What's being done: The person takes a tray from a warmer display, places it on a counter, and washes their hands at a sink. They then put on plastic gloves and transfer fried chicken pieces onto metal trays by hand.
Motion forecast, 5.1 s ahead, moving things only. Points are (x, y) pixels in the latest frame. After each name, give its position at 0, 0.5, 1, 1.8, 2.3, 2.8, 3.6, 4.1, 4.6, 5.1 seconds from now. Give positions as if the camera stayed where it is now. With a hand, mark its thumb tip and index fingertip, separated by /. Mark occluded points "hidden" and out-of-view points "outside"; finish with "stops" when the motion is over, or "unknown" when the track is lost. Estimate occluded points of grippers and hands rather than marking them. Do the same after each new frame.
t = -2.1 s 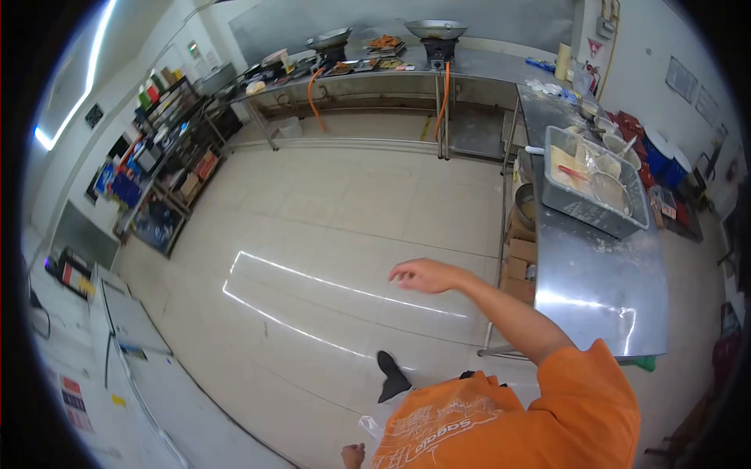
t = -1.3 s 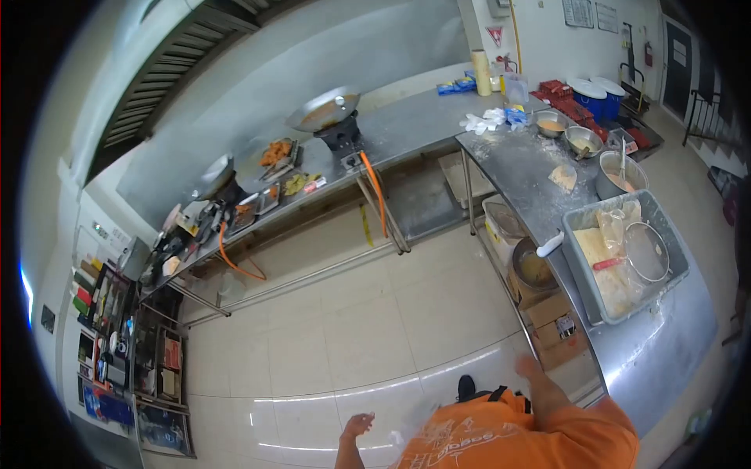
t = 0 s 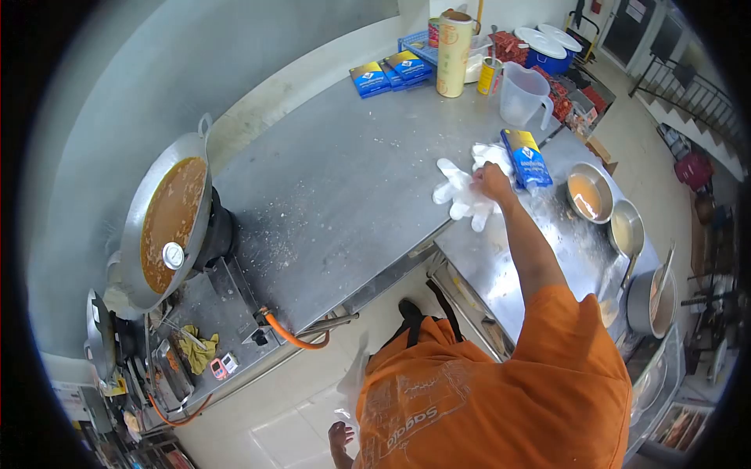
stack of clear plastic gloves: (466, 195) (466, 195) (463, 165) (475, 193) stops
left hand: (344, 423)/(345, 422) (321, 351)/(325, 352) (402, 163)/(405, 152) (291, 344)/(295, 351) (320, 451)/(317, 456) outside/(305, 461) (306, 448)/(282, 442) (324, 446)/(306, 443) (366, 436)/(372, 432) (402, 257)/(420, 252)
right hand: (478, 182)/(478, 178) (502, 121)/(500, 121) (489, 145)/(460, 133) (320, 334)/(319, 325) (311, 426)/(307, 427) (338, 468)/(337, 464) (265, 429)/(261, 422) (242, 432)/(224, 399) (286, 309)/(245, 315) (435, 180)/(361, 177)

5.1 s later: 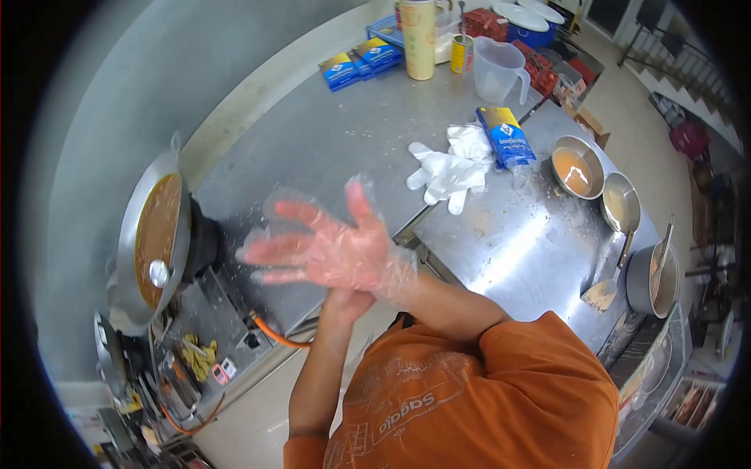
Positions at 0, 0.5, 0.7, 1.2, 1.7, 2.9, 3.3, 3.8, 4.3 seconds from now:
stack of clear plastic gloves: (447, 176) (447, 176) (447, 176) (447, 176) (460, 153) (350, 334) (350, 334) hidden hidden
left hand: (361, 255)/(383, 247) (425, 169)/(426, 164) (453, 157)/(456, 150) (462, 141)/(460, 143) (413, 84)/(423, 89) (252, 447)/(224, 430) (243, 464)/(243, 463) outside outside
right hand: (362, 178)/(278, 190) (501, 119)/(490, 123) (525, 170)/(516, 175) (493, 177)/(491, 171) (463, 152)/(464, 141) (256, 446)/(254, 429) (233, 461)/(232, 454) outside outside/(254, 468)

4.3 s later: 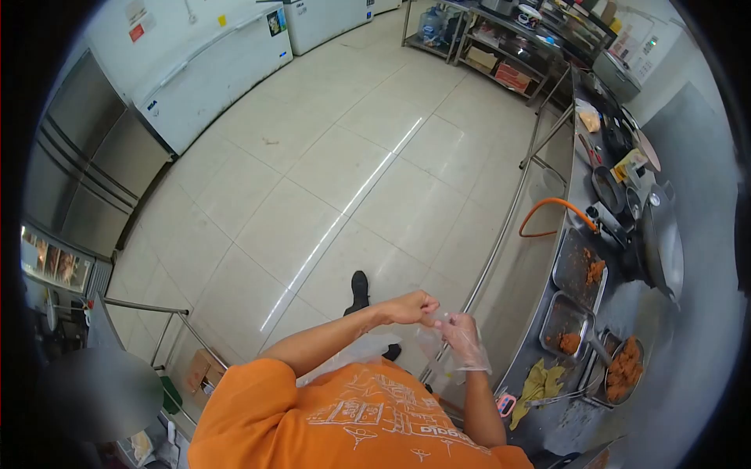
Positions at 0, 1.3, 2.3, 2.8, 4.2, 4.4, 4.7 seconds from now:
left hand: (438, 322)/(419, 309) (463, 149)/(472, 158) (546, 149)/(553, 171) (542, 117)/(553, 132) (557, 75)/(569, 89) (561, 67)/(580, 81) (573, 81)/(590, 95)
right hand: (438, 321)/(442, 330) (463, 146)/(463, 151) (546, 152)/(542, 157) (549, 119)/(546, 127) (556, 90)/(556, 89) (555, 78)/(556, 81) (557, 89)/(558, 89)

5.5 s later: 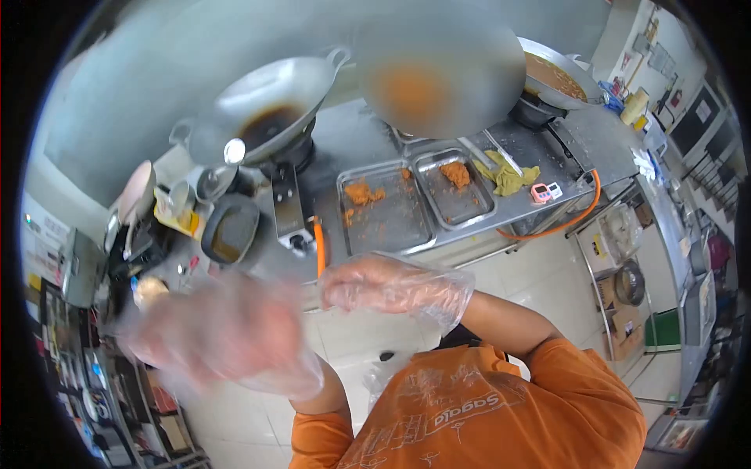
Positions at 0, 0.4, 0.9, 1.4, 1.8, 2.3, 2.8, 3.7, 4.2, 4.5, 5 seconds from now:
small dark fried chicken piece: (360, 193) (360, 193) (360, 193) (360, 193) (364, 192) (343, 223) (433, 180) (433, 168) stops
broad dark fried chicken piece: (455, 174) (455, 174) (455, 174) (455, 174) (439, 172) (415, 170) (345, 190) stops
golden fried chicken piece: hidden hidden hidden hidden hidden hidden hidden (402, 82) (379, 131) (366, 177) (363, 176)
left hand: (150, 351)/(155, 351) (492, 200)/(520, 202) (375, 109)/(431, 94) (353, 182)/(340, 180) (365, 184)/(361, 166) (351, 205)/(336, 202) (428, 172)/(418, 157) (353, 186)/(345, 182) (332, 188)/(326, 190) (343, 188)/(331, 188) (372, 165)/(360, 153)
right hand: (335, 311)/(329, 312) (508, 137)/(487, 156) (439, 141)/(435, 160) (404, 79)/(406, 75) (436, 159)/(430, 154) (401, 165)/(399, 160) (377, 116)/(377, 115) (398, 86)/(400, 74) (370, 119)/(368, 124) (362, 167)/(356, 160) (398, 92)/(394, 92)

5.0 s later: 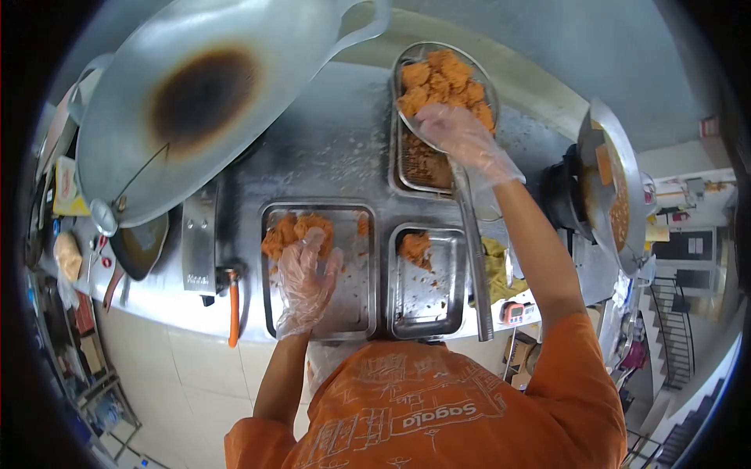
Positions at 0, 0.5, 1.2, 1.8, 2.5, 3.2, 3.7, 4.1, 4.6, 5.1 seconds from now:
small golden fried chicken piece: (412, 102) (411, 103) (439, 264) stops
golden fried chicken piece: hidden hidden hidden (444, 79) (365, 247) (345, 245) (352, 237) stops
fried chicken drumstick: hidden hidden hidden hidden hidden hidden hidden (447, 132) (452, 148) (416, 286)
left hand: (328, 252)/(315, 231) (292, 252)/(284, 243) (355, 270)/(352, 255) (278, 297)/(270, 288) (289, 303)/(280, 294) (324, 296)/(317, 284) (332, 286)/(326, 271) (304, 280)/(299, 271) (314, 281)/(308, 272) (339, 305)/(336, 294)
right hand: (433, 129)/(426, 118) (418, 111)/(409, 86) (439, 232)/(453, 222) (439, 71)/(451, 50) (367, 221)/(350, 224) (345, 229)/(341, 241) (358, 225)/(363, 219) (450, 124)/(450, 119) (472, 155)/(466, 147) (434, 268)/(420, 261)

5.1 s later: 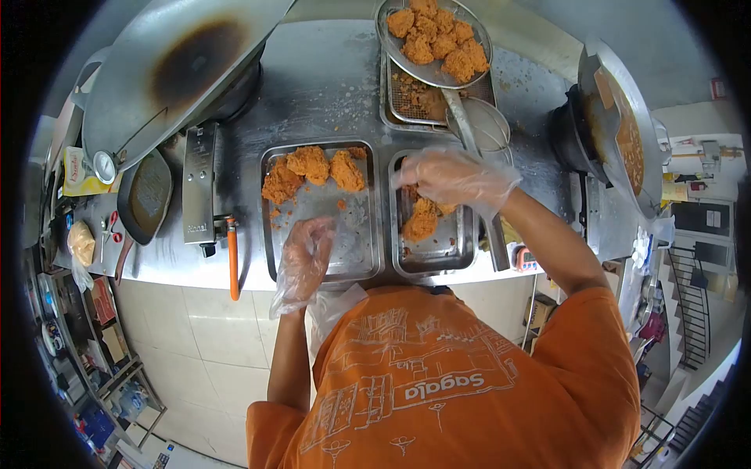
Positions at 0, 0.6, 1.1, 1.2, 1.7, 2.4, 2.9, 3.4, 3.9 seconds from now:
large golden fried chicken piece: (459, 66) (453, 59) (417, 135) (411, 176) (426, 204) (361, 202) (306, 187) (338, 201) (338, 201)
left hand: (329, 235)/(325, 223) (278, 251)/(272, 244) (297, 240)/(294, 229) (301, 245)/(296, 235) (306, 263)/(299, 252) (288, 273)/(282, 263) (312, 254)/(307, 236) (307, 236)/(304, 222) (323, 210)/(324, 203)
right hand: (428, 190)/(412, 183) (447, 67)/(465, 57) (440, 139)/(416, 116) (436, 177)/(409, 154) (449, 200)/(390, 198) (359, 202)/(340, 191) (312, 200)/(294, 190) (382, 130)/(370, 119) (472, 51)/(470, 43)

